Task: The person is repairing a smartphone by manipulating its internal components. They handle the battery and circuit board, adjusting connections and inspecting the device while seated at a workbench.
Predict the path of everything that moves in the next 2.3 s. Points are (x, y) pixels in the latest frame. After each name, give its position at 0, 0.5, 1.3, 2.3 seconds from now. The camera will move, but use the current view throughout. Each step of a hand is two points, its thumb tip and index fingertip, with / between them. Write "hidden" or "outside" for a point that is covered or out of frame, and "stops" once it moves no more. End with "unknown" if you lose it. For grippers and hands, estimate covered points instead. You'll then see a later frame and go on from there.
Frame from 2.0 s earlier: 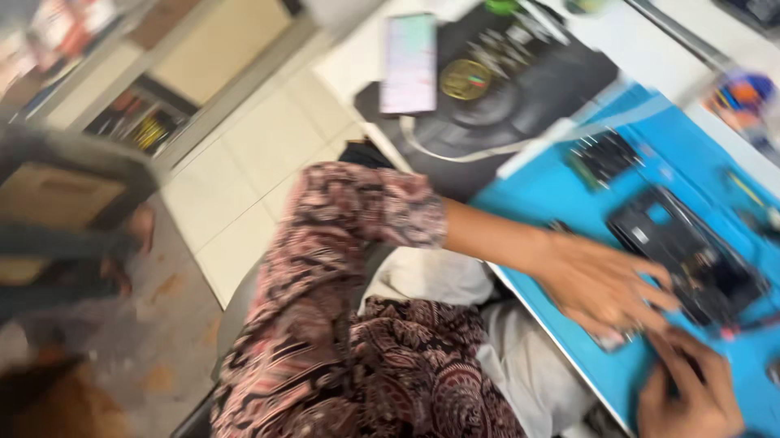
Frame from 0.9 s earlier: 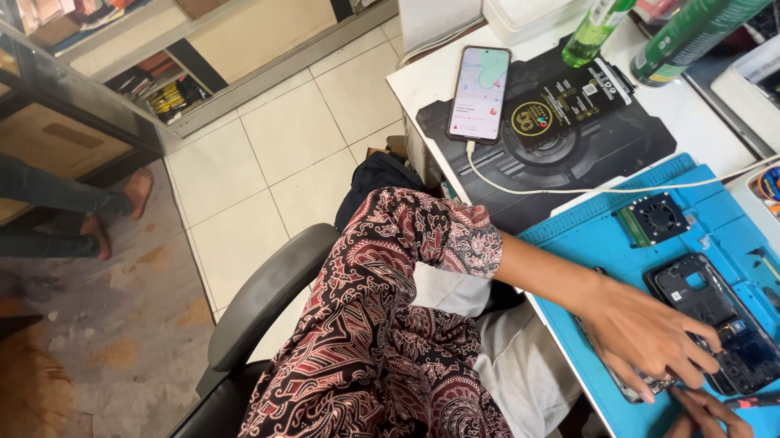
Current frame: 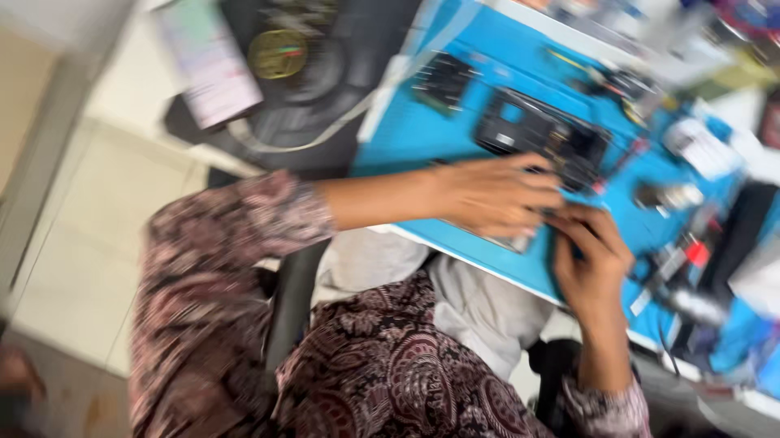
opened smartphone with exposed battery and circuit board: (487, 213) (484, 216) (472, 208) (477, 209)
left hand: (525, 240)/(527, 223) (517, 233)/(524, 212) (445, 221)/(442, 195) (457, 242)/(427, 212)
right hand: (566, 228)/(556, 218) (556, 234)/(550, 218) (543, 230)/(535, 215) (542, 229)/(534, 217)

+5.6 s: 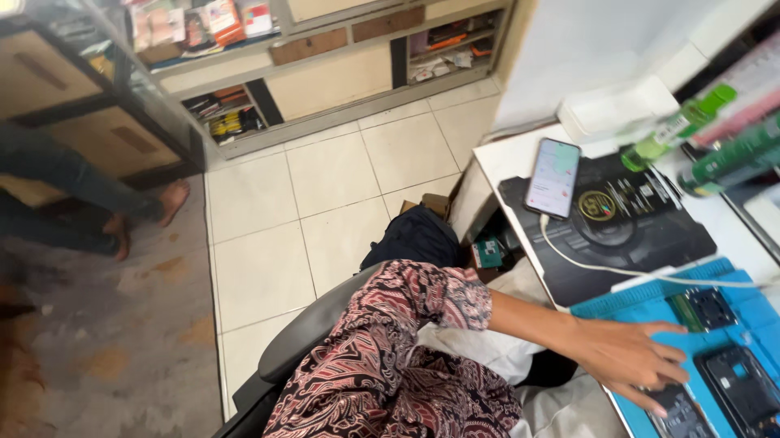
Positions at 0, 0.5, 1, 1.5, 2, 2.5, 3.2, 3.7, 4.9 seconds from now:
opened smartphone with exposed battery and circuit board: (664, 402) (670, 421) (663, 426) (667, 428) (665, 415) (694, 406) (643, 321) (604, 317) (488, 283)
left hand: (661, 423)/(641, 384) (656, 419)/(647, 392) (639, 409)/(638, 394) (637, 413)/(637, 391) (598, 398)/(693, 356) (654, 398)/(704, 333) (652, 305)/(654, 297) (621, 296)/(617, 284) (484, 249)/(483, 249)
right hand: (696, 409)/(685, 389) outside outside outside (636, 433)/(714, 393) (652, 407)/(747, 412) (620, 334)/(688, 323) (658, 323)/(641, 307) (509, 257)/(492, 255)

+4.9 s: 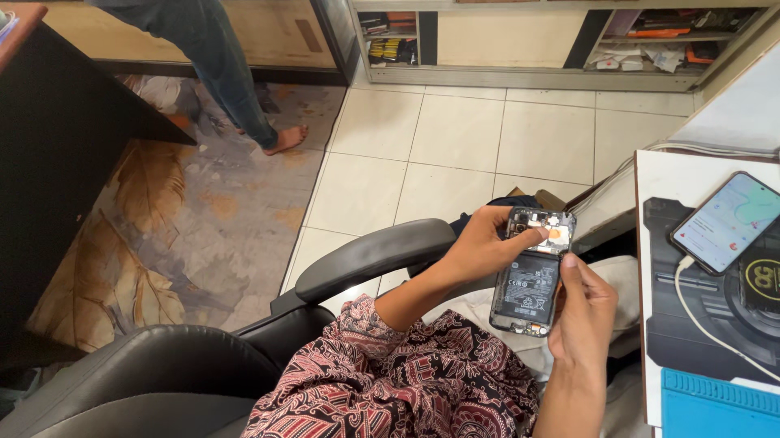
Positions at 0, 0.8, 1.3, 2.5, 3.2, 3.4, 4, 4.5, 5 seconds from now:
opened smartphone with exposed battery and circuit board: (533, 271) (530, 278) (538, 279) (597, 304) outside outside outside outside outside
left hand: (545, 234)/(545, 236) (540, 228)/(539, 236) (559, 203)/(563, 192) (622, 287)/(651, 229) outside outside outside outside outside
right hand: (570, 259)/(554, 250) (566, 266)/(552, 256) (575, 269)/(566, 257) (639, 311)/(636, 298) outside outside outside outside outside

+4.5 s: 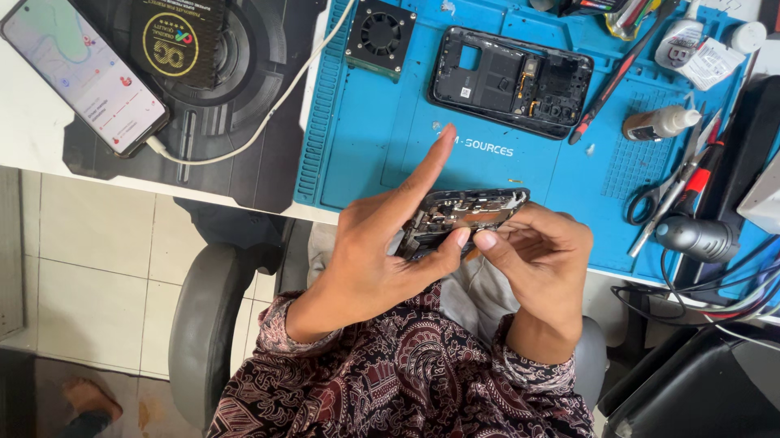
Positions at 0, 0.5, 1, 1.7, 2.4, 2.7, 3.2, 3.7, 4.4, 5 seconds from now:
opened smartphone with exposed battery and circuit board: (457, 220) (457, 215) (463, 209) (468, 205) (475, 205) (483, 207) (490, 204) (485, 200) (440, 179) (472, 192)
left hand: (467, 234)/(442, 132) (463, 228)/(439, 122) (477, 232)/(437, 110) (480, 224)/(465, 128) (485, 209)/(462, 108) (493, 207)/(473, 107) (502, 198)/(496, 101) (490, 195)/(477, 101) (442, 181)/(426, 97) (474, 188)/(466, 112)
right hand: (482, 236)/(486, 214) (486, 232)/(488, 217) (490, 225)/(494, 204) (494, 215)/(502, 200) (501, 209)/(508, 195) (507, 209)/(515, 205) (516, 204)/(521, 195) (512, 196)/(516, 189) (475, 178)/(477, 163) (505, 187)/(506, 173)

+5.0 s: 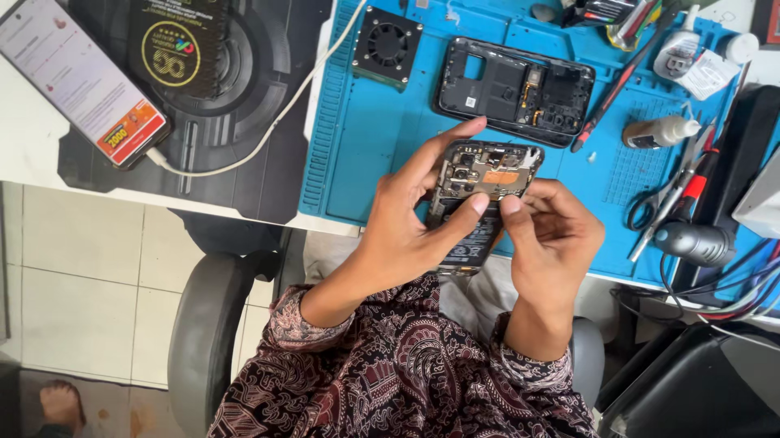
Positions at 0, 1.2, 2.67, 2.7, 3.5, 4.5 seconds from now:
opened smartphone with exposed battery and circuit board: (479, 204) (425, 176) (420, 164) (420, 164) (433, 160) (408, 174)
left hand: (483, 202)/(475, 128) (158, 102)/(78, 40) (85, 132)/(87, 105) (82, 132)/(84, 105) (97, 125)/(100, 101) (405, 207)/(380, 156)
right hand: (510, 198)/(511, 185) (447, 148)/(448, 141) (438, 132)/(440, 137) (439, 132)/(440, 137) (450, 133)/(455, 138) (433, 143)/(439, 136)

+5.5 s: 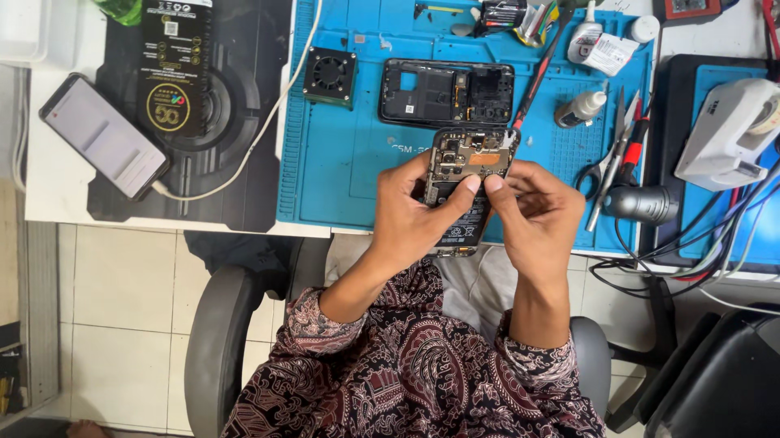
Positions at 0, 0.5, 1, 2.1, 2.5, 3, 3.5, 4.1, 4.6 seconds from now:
opened smartphone with exposed battery and circuit board: (466, 191) (465, 197) (450, 187) (439, 182) (447, 179) (447, 181) (471, 175) (477, 169) (468, 159)
left hand: (474, 181)/(474, 160) (475, 187)/(473, 166) (462, 176)/(459, 158) (434, 172)/(435, 154) (449, 169)/(445, 152) (457, 168)/(457, 147) (431, 191)/(449, 158) (444, 199)/(447, 148) (442, 207)/(426, 132)
right hand: (492, 180)/(493, 165) (489, 187)/(489, 179) (478, 184)/(478, 173) (465, 172)/(465, 160) (481, 171)/(474, 157) (475, 175)/(477, 154) (501, 154)/(497, 147) (509, 148)/(506, 137) (517, 163)/(506, 140)

